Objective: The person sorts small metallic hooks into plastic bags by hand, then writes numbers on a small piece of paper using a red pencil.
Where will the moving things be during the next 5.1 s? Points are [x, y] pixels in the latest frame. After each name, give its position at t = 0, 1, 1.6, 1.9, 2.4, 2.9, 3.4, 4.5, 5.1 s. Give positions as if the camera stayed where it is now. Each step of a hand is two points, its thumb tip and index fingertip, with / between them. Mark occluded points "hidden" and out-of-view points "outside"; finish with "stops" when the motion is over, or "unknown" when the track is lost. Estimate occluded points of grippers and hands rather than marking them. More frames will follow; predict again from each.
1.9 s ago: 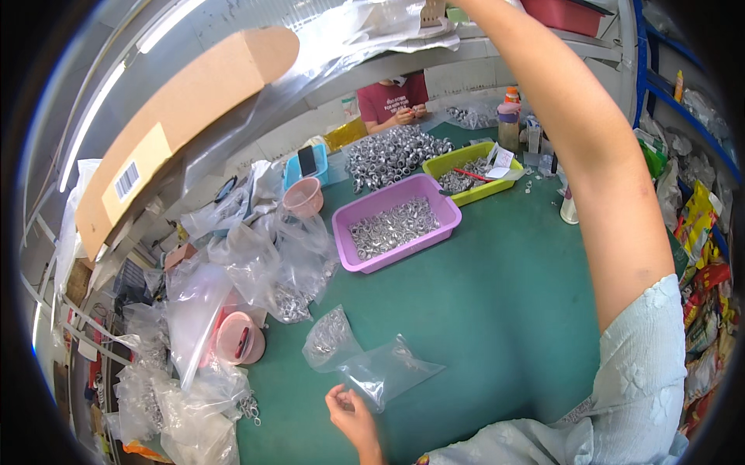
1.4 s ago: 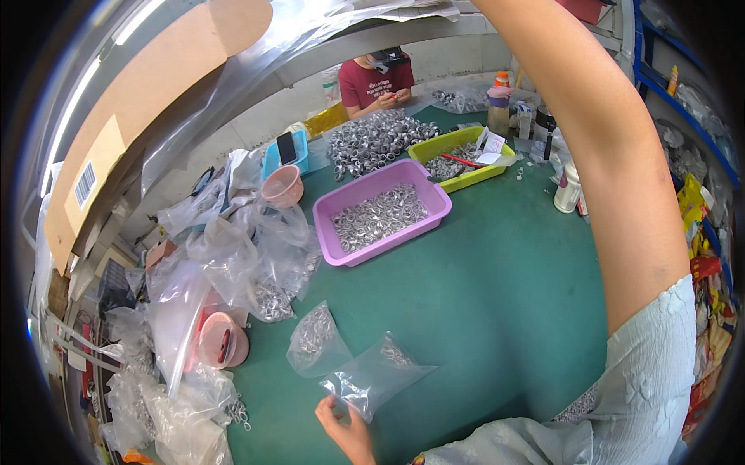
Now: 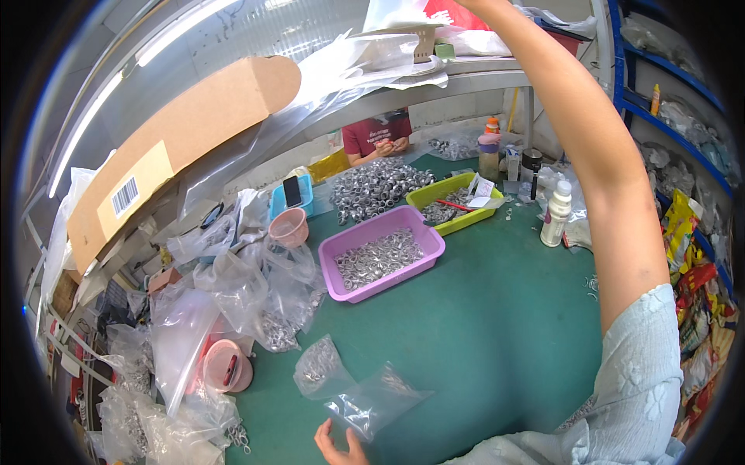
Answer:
large clear plastic bag: hidden [545, 339] [506, 340] [494, 353] [531, 368] [540, 365] stops
small curved metal hook: hidden [598, 295] [598, 295] [598, 295] [580, 320] [578, 386] [579, 402] [594, 333] hidden
left hand: [349, 431]/[328, 423] [544, 374]/[527, 360] [514, 368]/[513, 367] [511, 374]/[494, 377] [549, 413]/[547, 397] [562, 390]/[566, 379] [560, 405]/[567, 396] [514, 423]/[528, 403] [516, 417]/[524, 406]
right hand: outside [543, 385]/[555, 386] [530, 388]/[539, 381] [591, 301]/[595, 298] [581, 324]/[579, 328] [582, 379]/[578, 388] [586, 402]/[581, 399] [601, 329]/[599, 331] [596, 285]/[593, 285]

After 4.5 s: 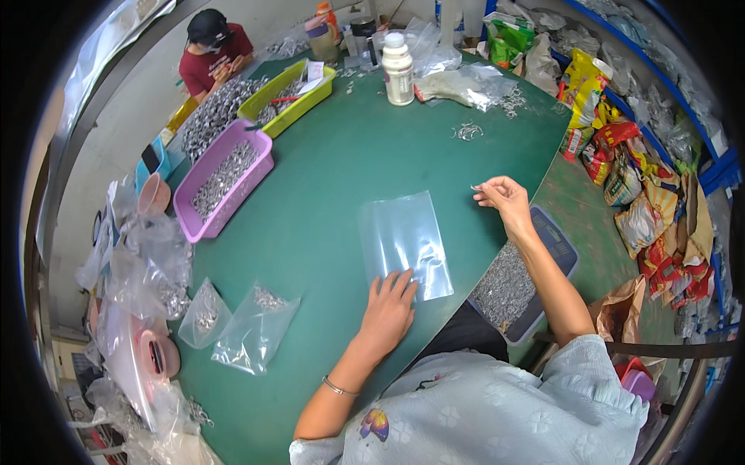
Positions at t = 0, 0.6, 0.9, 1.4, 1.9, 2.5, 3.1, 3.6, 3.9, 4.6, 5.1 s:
bunch of small metal hooks: [467, 131] [467, 131] [467, 131] [467, 131] [467, 131] [462, 142] [407, 216] [416, 229] [409, 231] [380, 241] [379, 252]
small curved metal hook: hidden [453, 138] [440, 201] [424, 251] [391, 249] [402, 263] hidden hidden hidden hidden hidden
small curved metal hook: hidden hidden hidden hidden hidden hidden [448, 127] [429, 145] [416, 157] [412, 209] [412, 224]
left hand: [409, 309]/[415, 284] [407, 303]/[411, 289] [416, 252]/[415, 233] [416, 261]/[416, 242] [379, 252]/[385, 253] [397, 254]/[397, 246] [403, 211]/[425, 206] [415, 208]/[426, 208] [401, 207]/[406, 201] [413, 233]/[412, 217] [415, 244]/[416, 230]
right hand: [483, 183]/[481, 185] [460, 135]/[456, 135] [436, 207]/[436, 193] [432, 243]/[436, 220] [462, 144]/[472, 118] [455, 148]/[467, 149] [400, 206]/[410, 209] [459, 133]/[466, 131] [423, 162]/[426, 167] [424, 226]/[430, 221] [429, 238]/[432, 237]

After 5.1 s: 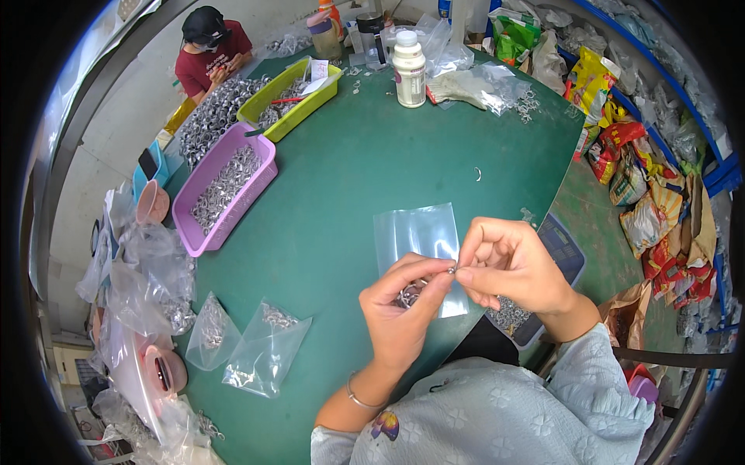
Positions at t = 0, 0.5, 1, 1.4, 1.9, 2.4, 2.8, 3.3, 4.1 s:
bunch of small metal hooks: [411, 293] [403, 296] [398, 302] [398, 305] [402, 332] [414, 364] [413, 371] [419, 302] [393, 298]
small curved metal hook: [453, 270] [464, 275] [461, 278] [464, 282] [472, 300] [485, 318] [484, 323] hidden hidden
small curved metal hook: [478, 174] [478, 174] [478, 174] [478, 174] [478, 174] [478, 174] [478, 174] [478, 174] [442, 257]
left hand: [443, 274]/[444, 259] [438, 282]/[444, 268] [437, 288]/[445, 272] [437, 291]/[445, 277] [452, 308]/[453, 294] [463, 325]/[464, 314] [461, 327]/[464, 314] [412, 268]/[422, 269] [438, 276]/[422, 261]
right hand: [461, 272]/[463, 269] [478, 273]/[460, 268] [478, 274]/[464, 271] [478, 280]/[466, 274] [487, 291]/[477, 286] [492, 304]/[488, 295] [491, 309]/[489, 297] [477, 208]/[477, 199] [448, 251]/[437, 252]

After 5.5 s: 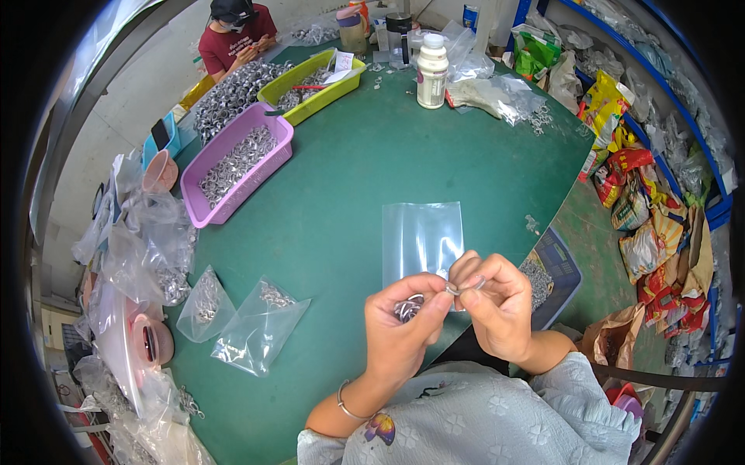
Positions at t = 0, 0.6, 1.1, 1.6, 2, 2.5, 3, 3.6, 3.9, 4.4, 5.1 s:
large clear plastic bag: [423, 248] [423, 248] [419, 251] [431, 254] [447, 266] [428, 253] [429, 249] [381, 166] [387, 187] stops
bunch of small metal hooks: [409, 308] [395, 324] [410, 345] [411, 343] [408, 313] [405, 291] [424, 250] [408, 181] [401, 154] stops
small white paper slip: hidden hidden hidden hidden hidden hidden hidden hidden hidden [350, 58] [351, 278]
left hand: [438, 293]/[445, 284] [391, 296]/[401, 298] [417, 326]/[427, 323] [415, 324]/[425, 317] [416, 296]/[426, 292] [381, 277]/[402, 266] [382, 280]/[371, 250] [347, 274]/[331, 252] [361, 288]/[349, 269] [352, 301]/[343, 285] [339, 295]/[342, 287]
right hand: [457, 298]/[466, 290] [458, 314]/[453, 288] [447, 307]/[442, 285] [435, 289]/[452, 288] [436, 306]/[447, 304] [428, 311]/[426, 303] [437, 200]/[444, 201] [404, 157]/[405, 153] [355, 111]/[361, 108] [344, 79]/[346, 75] [339, 182]/[334, 175]

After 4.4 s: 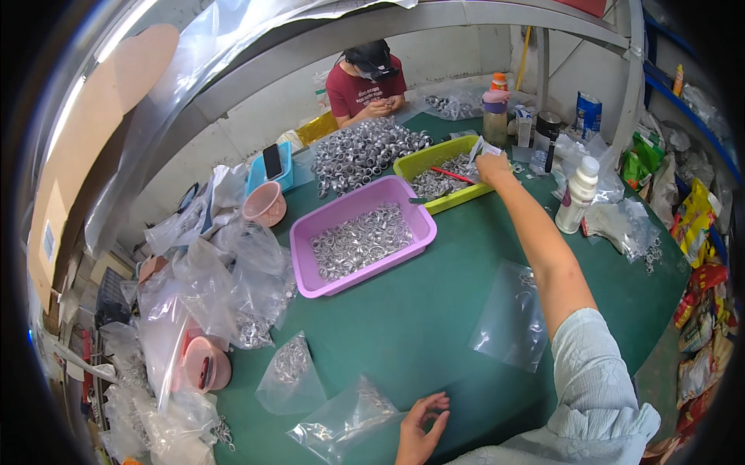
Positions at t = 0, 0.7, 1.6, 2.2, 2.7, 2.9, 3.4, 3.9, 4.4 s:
small white paper slip: [490, 150] [451, 391] [457, 398] [449, 401] [443, 416] [442, 416] [443, 418] [445, 406] [460, 452]
red pencil: [453, 176] [453, 176] [487, 140] [508, 118] [513, 208] [501, 210] [468, 123] [533, 370] [502, 451]
small clear plastic bag: hidden hidden [498, 178] [498, 178] [513, 225] [508, 230] [431, 179] [431, 179] hidden
left hand: [446, 414]/[442, 397] [434, 404]/[438, 396] [445, 418]/[453, 397] [453, 421]/[462, 397] [442, 436]/[450, 415] [442, 437]/[448, 417] [433, 438]/[447, 416] [432, 429]/[437, 404] outside
right hand: [482, 172]/[484, 167] [472, 299]/[469, 292] [465, 139]/[472, 136] [494, 132]/[492, 143] [514, 228]/[527, 211] [511, 223]/[515, 214] [477, 134]/[475, 126] [509, 361]/[490, 377] [476, 454]/[467, 447]

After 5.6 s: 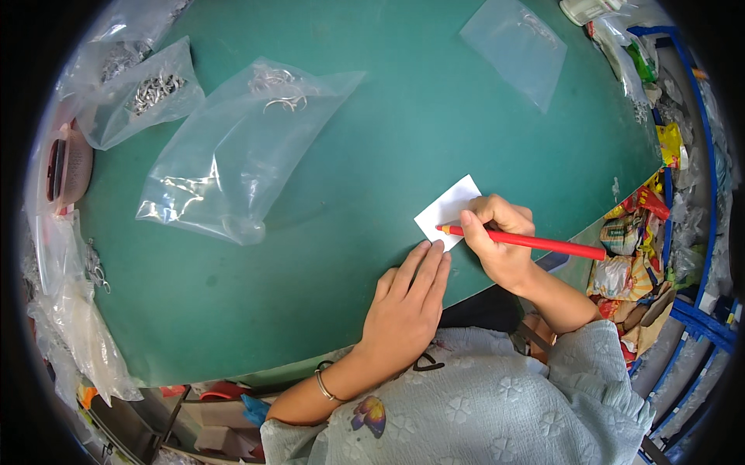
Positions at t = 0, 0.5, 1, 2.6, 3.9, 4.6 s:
red pencil: [520, 241] [524, 248] [528, 254] [527, 241] [527, 244] [529, 231]
right hand: [459, 213]/[476, 229] [463, 211]/[481, 229] [468, 213]/[485, 230] [464, 213]/[482, 230] [464, 215]/[482, 231] [478, 202]/[483, 206]

